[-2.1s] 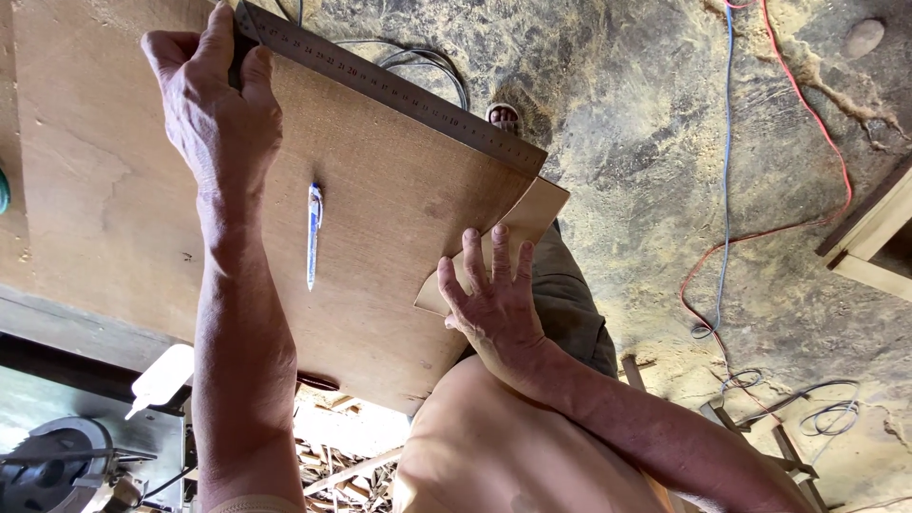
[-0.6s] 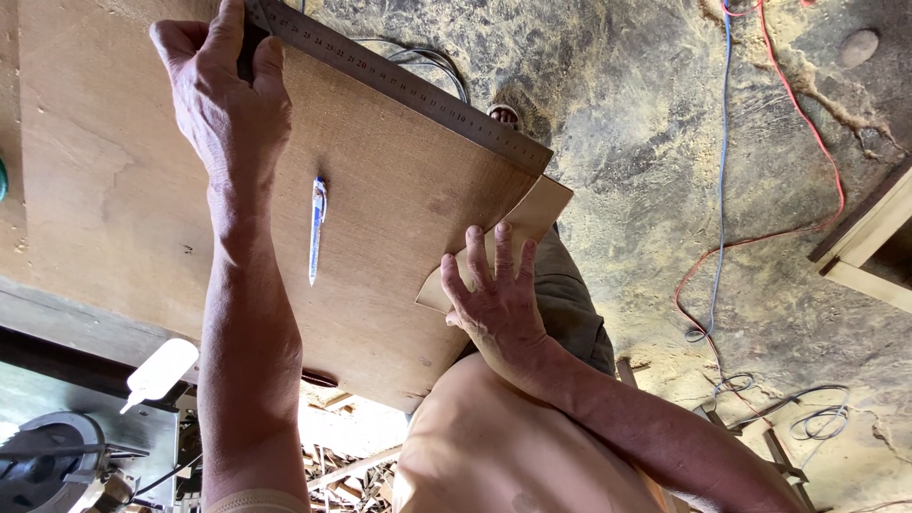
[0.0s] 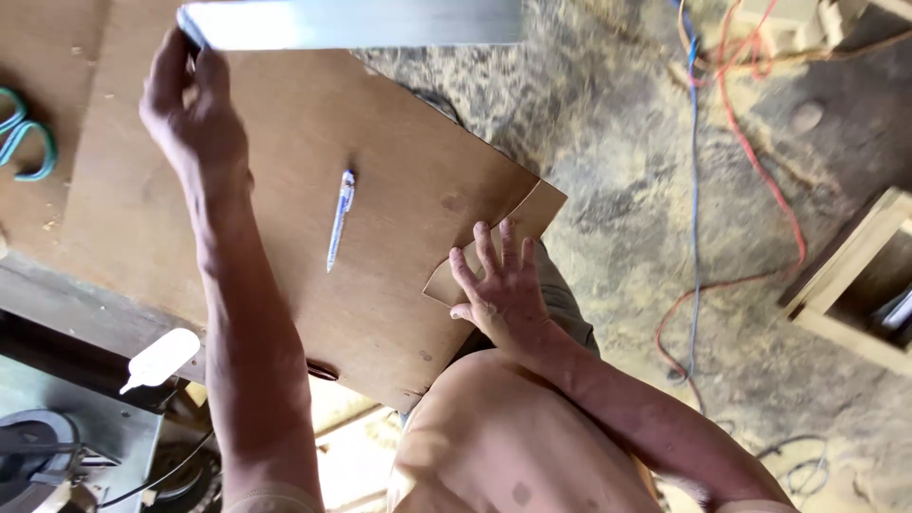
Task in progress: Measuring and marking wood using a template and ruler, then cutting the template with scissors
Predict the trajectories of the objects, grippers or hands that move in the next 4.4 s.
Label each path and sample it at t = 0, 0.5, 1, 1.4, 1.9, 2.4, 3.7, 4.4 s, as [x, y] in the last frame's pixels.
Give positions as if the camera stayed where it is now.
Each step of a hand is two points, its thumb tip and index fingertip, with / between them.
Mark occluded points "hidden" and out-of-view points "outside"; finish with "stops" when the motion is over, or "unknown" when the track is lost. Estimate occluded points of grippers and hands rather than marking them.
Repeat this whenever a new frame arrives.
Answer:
metal try square ruler: [342, 24] [267, 443] [327, 447] [414, 363] [469, 351] [470, 353] [665, 267] [664, 270]
blue and white pen: [341, 219] [341, 219] [341, 219] [356, 202] [418, 312] [425, 272] [520, 155] [476, 99]
curved folded paper template: [502, 239] [486, 274] [234, 238] [294, 153] stops
left hand: [205, 57]/[201, 15] [281, 352]/[272, 315] [337, 411]/[339, 395] [429, 441]/[409, 445] [514, 400]/[507, 400] [478, 361]/[467, 360] [582, 209]/[564, 210] [579, 213]/[569, 209]
right hand: [458, 316]/[455, 251] [509, 302]/[459, 270] [293, 251]/[196, 259] [377, 211]/[370, 197] [417, 315]/[392, 328] [433, 301]/[394, 288] [542, 184]/[538, 187] [516, 102]/[470, 164]

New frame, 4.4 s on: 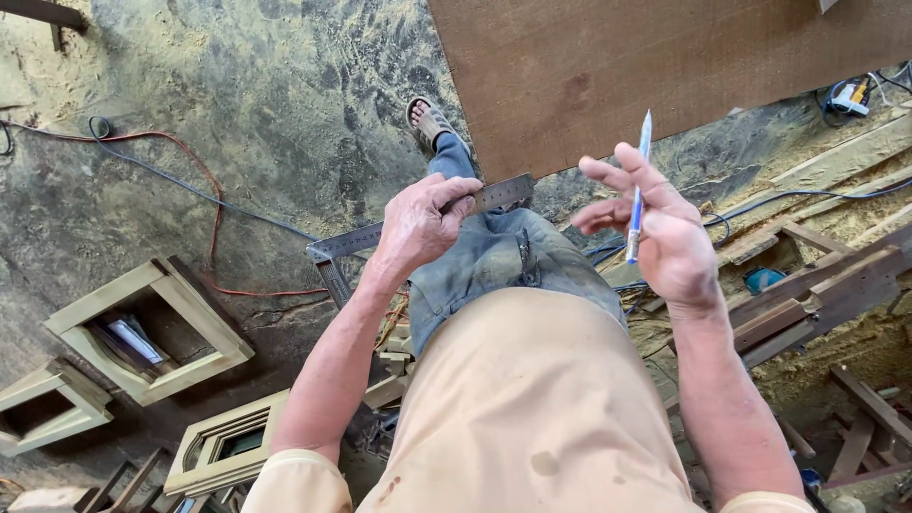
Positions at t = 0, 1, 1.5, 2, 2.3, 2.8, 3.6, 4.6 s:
metal try square ruler: [373, 235] [376, 230] [375, 232] [376, 233] [376, 232] [375, 233] [553, 96] [519, 25]
blue and white pen: [640, 187] [601, 217] [591, 218] [587, 216] [587, 218] [594, 221] [641, 241] [575, 161]
left hand: [471, 197]/[480, 190] [469, 197]/[478, 193] [467, 198]/[479, 189] [466, 199]/[479, 189] [466, 199]/[479, 189] [465, 198]/[476, 189] [549, 84]/[555, 32] [593, 220]/[590, 199]
right hand: [635, 225]/[620, 150] [560, 204]/[555, 192] [553, 206]/[544, 193] [552, 203]/[542, 191] [551, 206]/[542, 196] [553, 208]/[544, 202] [564, 219]/[571, 204] [587, 182]/[573, 183]

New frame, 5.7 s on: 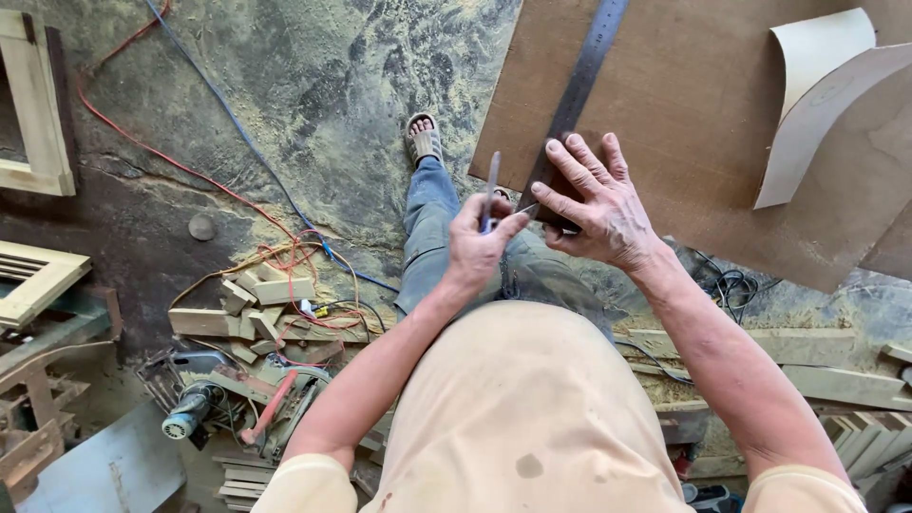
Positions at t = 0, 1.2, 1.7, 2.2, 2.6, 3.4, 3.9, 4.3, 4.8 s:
metal try square ruler: [579, 93] [562, 92] [561, 89] [566, 85] [566, 84] [567, 79] [545, 70] outside outside
blue and white pen: [490, 192] [481, 186] [479, 183] [499, 183] [511, 180] [523, 153] [476, 136] [357, 0] outside
left hand: [528, 216]/[511, 209] [507, 204]/[507, 193] [505, 205]/[506, 195] [483, 211]/[506, 184] [508, 200]/[507, 192] [518, 168]/[513, 172] [454, 151]/[463, 158] outside outside
right hand: [552, 226]/[532, 190] [541, 222]/[515, 191] [539, 222]/[515, 191] [541, 225]/[521, 194] [542, 225]/[522, 194] [539, 227]/[518, 192] [491, 232]/[473, 213] [382, 24]/outside outside

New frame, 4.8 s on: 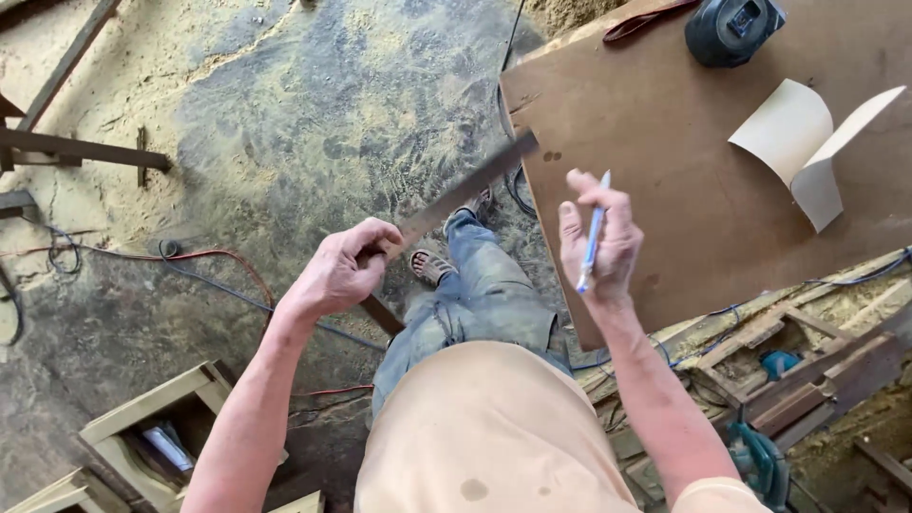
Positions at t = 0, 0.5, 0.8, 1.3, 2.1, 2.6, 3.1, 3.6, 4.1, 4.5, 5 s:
metal try square ruler: [442, 208] [471, 173] [480, 163] [463, 166] [462, 166] [461, 165] [462, 166] [472, 113] [610, 75] [587, 113] [588, 128]
blue and white pen: [594, 232] [566, 178] [567, 175] [636, 163] [608, 160] [604, 158] [602, 161] [622, 212] [647, 213] [601, 211] [576, 228]
left hand: [380, 260]/[401, 245] [472, 179]/[461, 164] [505, 158]/[514, 142] [505, 154]/[514, 139] [500, 154]/[513, 138] [501, 152]/[512, 136] [500, 156]/[512, 139] [594, 155]/[596, 154] outside [540, 14]/[551, 22] [578, 23]/[579, 30]
right hand: [567, 200]/[580, 207] [545, 150]/[559, 154] [546, 146]/[559, 152] [615, 128]/[608, 117] [581, 143]/[579, 135] [578, 143]/[576, 133] [577, 144]/[571, 134] [589, 194]/[598, 189] [651, 189]/[644, 193] [604, 202]/[610, 192] [575, 214]/[588, 207]

